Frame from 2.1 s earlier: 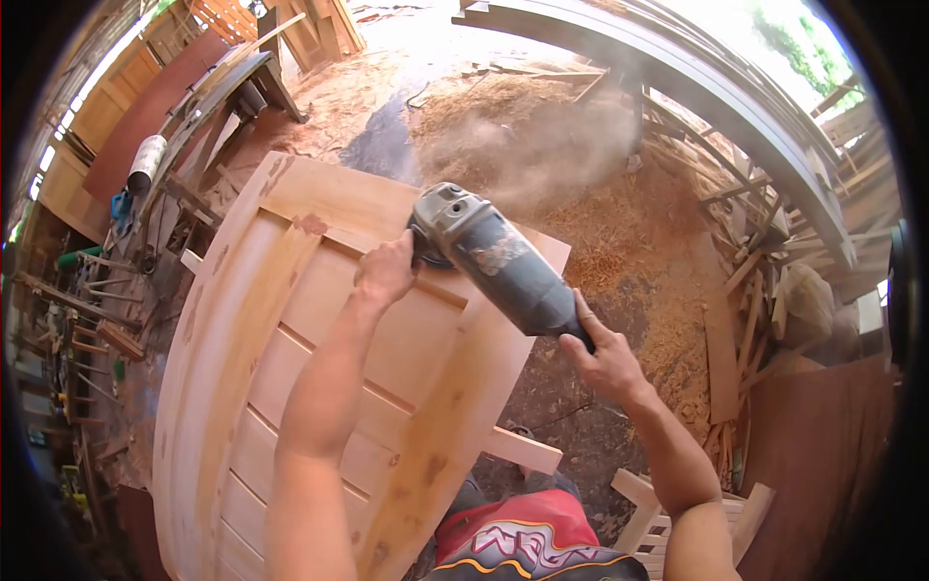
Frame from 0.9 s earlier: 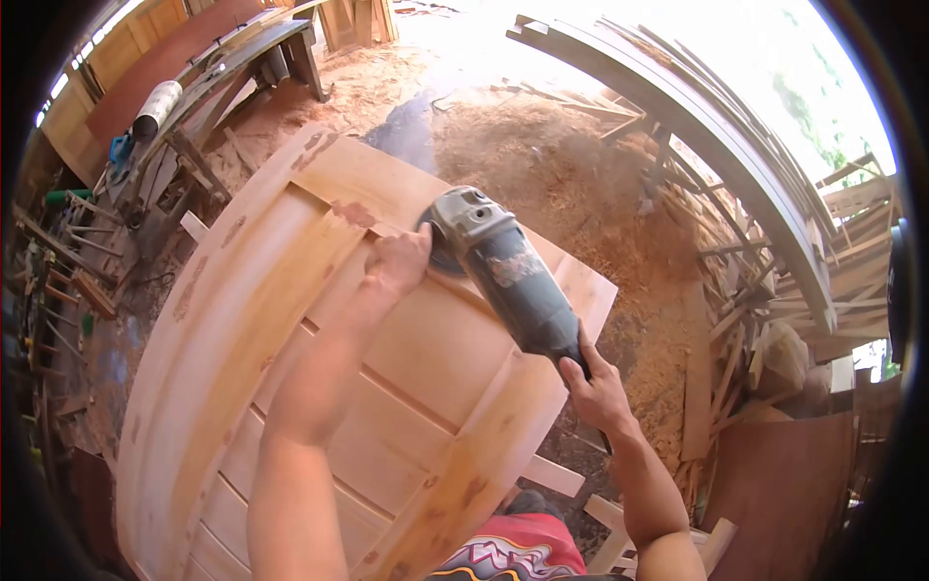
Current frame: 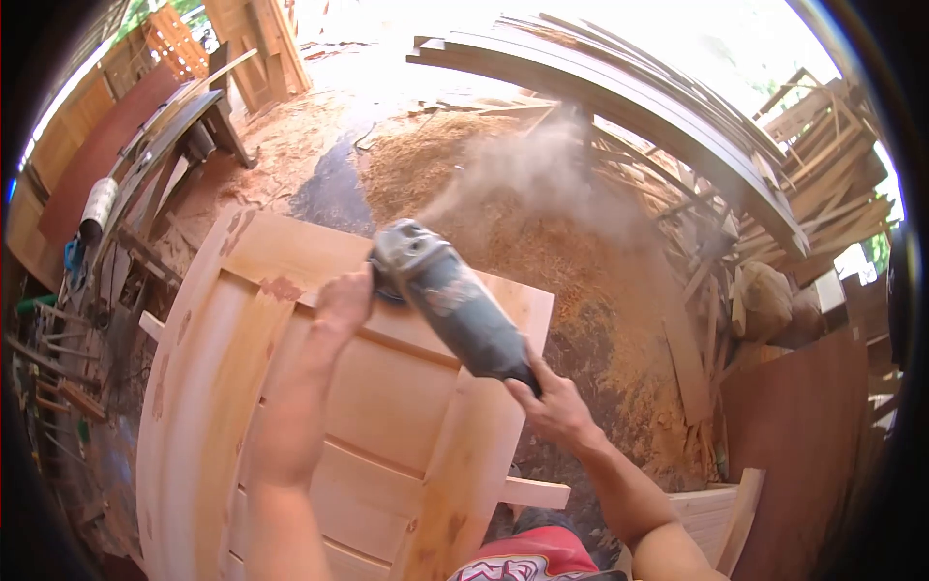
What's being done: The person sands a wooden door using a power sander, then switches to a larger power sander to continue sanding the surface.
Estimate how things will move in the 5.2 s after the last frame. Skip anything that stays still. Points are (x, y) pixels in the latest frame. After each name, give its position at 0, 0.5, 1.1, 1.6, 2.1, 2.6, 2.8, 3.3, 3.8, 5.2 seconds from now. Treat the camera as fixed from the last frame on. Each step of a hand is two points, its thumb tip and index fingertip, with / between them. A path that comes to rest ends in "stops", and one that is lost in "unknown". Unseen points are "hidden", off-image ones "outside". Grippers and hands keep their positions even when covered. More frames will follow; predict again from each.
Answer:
large grey power sander: (453, 302) (527, 321) (514, 307) (469, 304) (584, 348) (448, 320) (425, 317) (556, 363) (564, 365) (545, 325)
left hand: (366, 284)/(361, 283) (440, 297)/(437, 295) (426, 298)/(423, 289) (382, 304)/(379, 293) (502, 331)/(503, 327) (362, 312)/(361, 308) (340, 319)/(338, 311) (470, 350)/(469, 350) (476, 350)/(476, 348) (456, 312)/(455, 305)
right hand: (512, 384)/(530, 336) (586, 413)/(603, 367) (582, 389)/(594, 343) (547, 380)/(554, 335) (638, 437)/(650, 396) (527, 395)/(537, 348) (508, 386)/(516, 336) (622, 446)/(632, 400) (623, 450)/(634, 407) (604, 423)/(625, 359)

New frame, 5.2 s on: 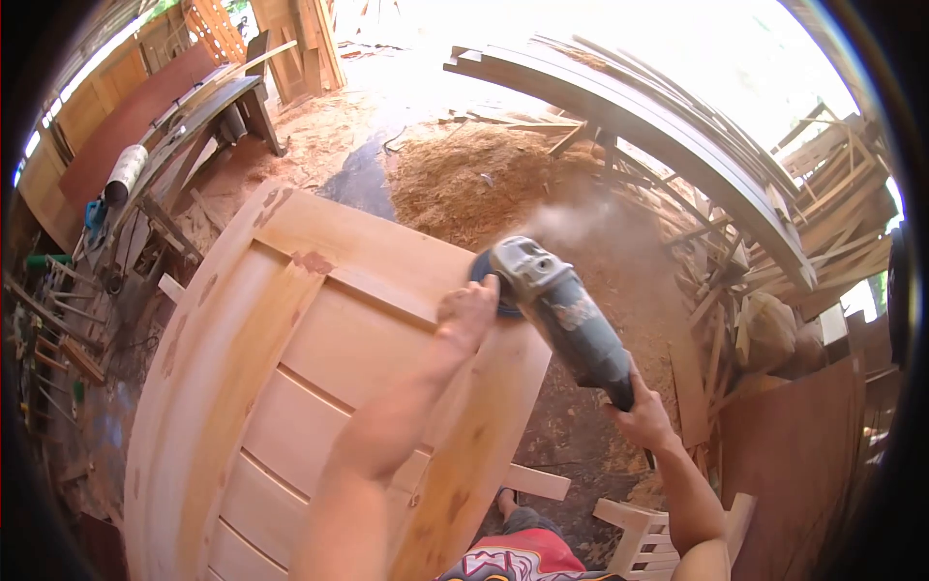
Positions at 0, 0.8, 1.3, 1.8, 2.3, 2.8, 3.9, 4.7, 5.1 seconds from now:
large grey power sander: (562, 312) (588, 324) (563, 332) (567, 366) (592, 387) (488, 330) (595, 366) (540, 315) (598, 339)
left hand: (482, 295)/(481, 289) (511, 306)/(512, 300) (477, 314)/(480, 305) (481, 351)/(481, 345) (511, 371)/(511, 364) (398, 326)/(398, 318) (519, 342)/(520, 334) (455, 303)/(455, 293) (522, 318)/(524, 312)
right hand: (610, 409)/(632, 350) (634, 421)/(652, 378) (611, 426)/(628, 382) (619, 459)/(634, 416) (633, 482)/(649, 441) (556, 419)/(569, 371) (634, 464)/(651, 425) (597, 405)/(612, 359) (641, 434)/(656, 394)

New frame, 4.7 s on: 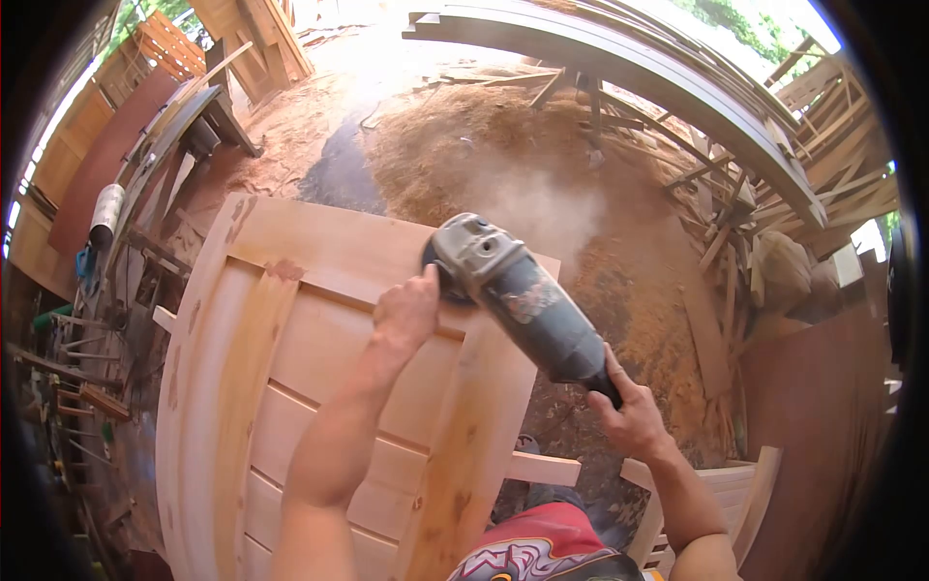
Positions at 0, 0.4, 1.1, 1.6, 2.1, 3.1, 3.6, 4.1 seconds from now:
large grey power sander: (521, 299) (592, 318) (474, 290) (497, 286) (599, 327) (310, 259) (392, 285) (526, 324)
left hand: (426, 295)/(425, 284) (503, 302)/(505, 295) (380, 289)/(379, 276) (412, 278)/(405, 265) (518, 309)/(512, 298) (255, 284)/(253, 273) (315, 299)/(317, 292) (430, 325)/(430, 310)
right hand: (595, 398)/(610, 342) (649, 422)/(665, 374) (546, 385)/(563, 329) (567, 385)/(582, 333) (651, 429)/(670, 382) (369, 300)/(375, 255) (481, 359)/(486, 310) (604, 421)/(616, 370)

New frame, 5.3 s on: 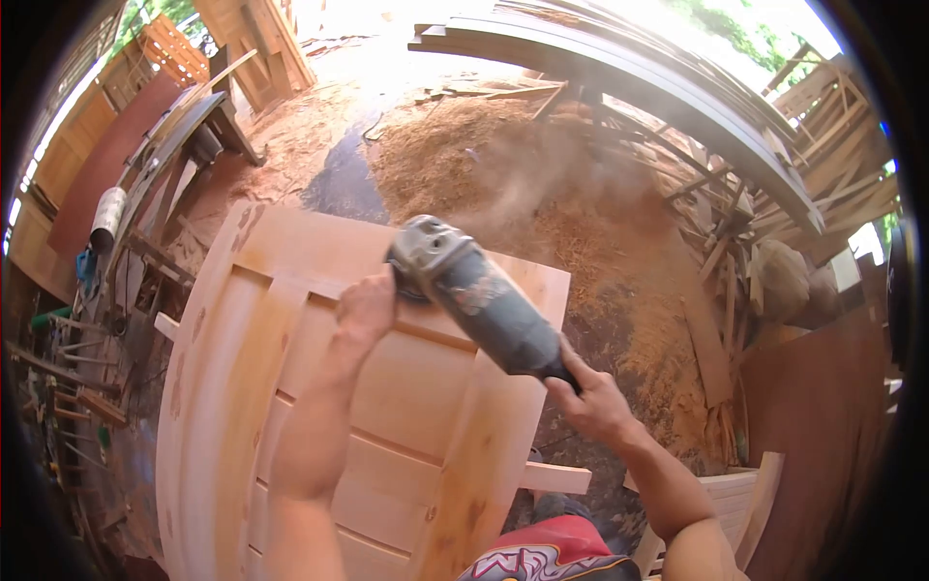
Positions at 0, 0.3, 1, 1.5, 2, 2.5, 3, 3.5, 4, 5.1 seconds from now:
large grey power sander: (475, 296) (399, 271) (625, 340) (594, 435) (639, 345) (573, 505) (650, 331) (560, 452) outside (589, 405)
left hand: (383, 291)/(381, 284) (329, 279)/(319, 265) (545, 340)/(534, 328) (518, 471)/(491, 469) (552, 362)/(544, 352) (500, 536)/(476, 532) (564, 342)/(554, 333) (478, 493)/(460, 481) outside (501, 438)/(487, 422)
right hand: (552, 383)/(562, 332) (471, 342)/(479, 293) (685, 422)/(690, 379) (685, 466)/(675, 423) (710, 396)/(706, 356) (667, 529)/(660, 491) (713, 391)/(709, 354) (661, 483)/(652, 440) outside/(573, 577) (680, 445)/(674, 400)

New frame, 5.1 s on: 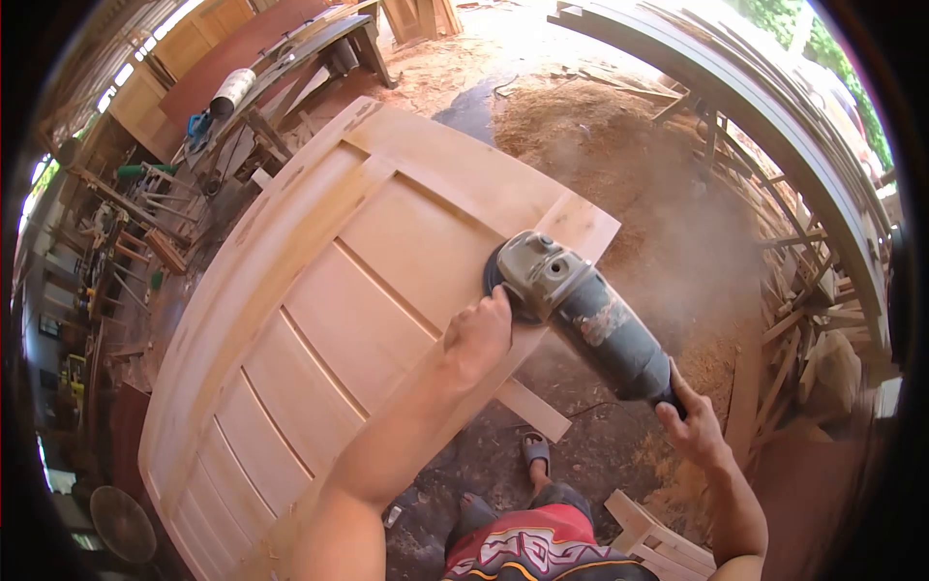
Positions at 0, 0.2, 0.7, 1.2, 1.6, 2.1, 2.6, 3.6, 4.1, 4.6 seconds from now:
large grey power sander: (586, 315) (514, 388) (407, 495) (498, 452) (355, 518) (493, 421) (637, 287) (372, 570) (421, 550) (615, 341)
left hand: (497, 317)/(491, 299) (436, 401)/(419, 382) (359, 509)/(342, 499) (417, 460)/(414, 449) (320, 527)/(307, 520) (411, 418)/(404, 404) (561, 269)/(547, 248) (322, 547)/(312, 533) (360, 517)/(351, 502) (543, 309)/(527, 283)
right hand: (662, 407)/(673, 357) (605, 477)/(615, 422) (504, 565)/(503, 518) (589, 525)/(605, 476) (446, 576)/(433, 533) (580, 503)/(594, 450) (691, 373)/(703, 331) outside outside (652, 440)/(677, 396)

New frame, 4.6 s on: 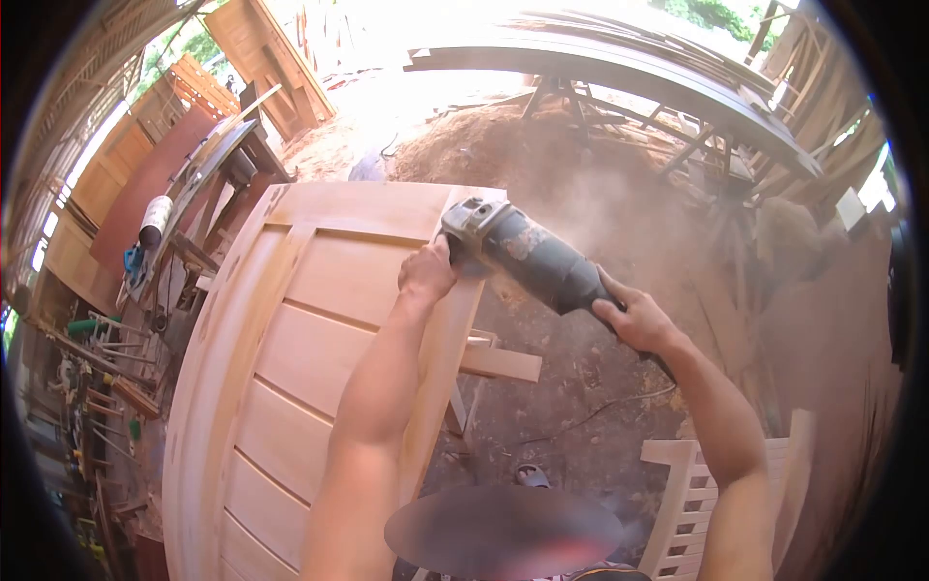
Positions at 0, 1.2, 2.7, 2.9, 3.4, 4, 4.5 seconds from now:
large grey power sander: (524, 251) (418, 195) (506, 199) (488, 218) (458, 342) (455, 421) (388, 522)
left hand: (460, 263)/(440, 251) (373, 206)/(367, 199) (445, 218)/(438, 210) (436, 241)/(421, 235) (401, 378)/(379, 373) (394, 467)/(389, 460) (352, 551)/(341, 545)
right hand: (600, 304)/(601, 265) (461, 235)/(473, 207) (579, 250)/(582, 225) (572, 270)/(570, 236) (577, 393)/(558, 343) (582, 446)/(563, 394) (506, 556)/(481, 509)

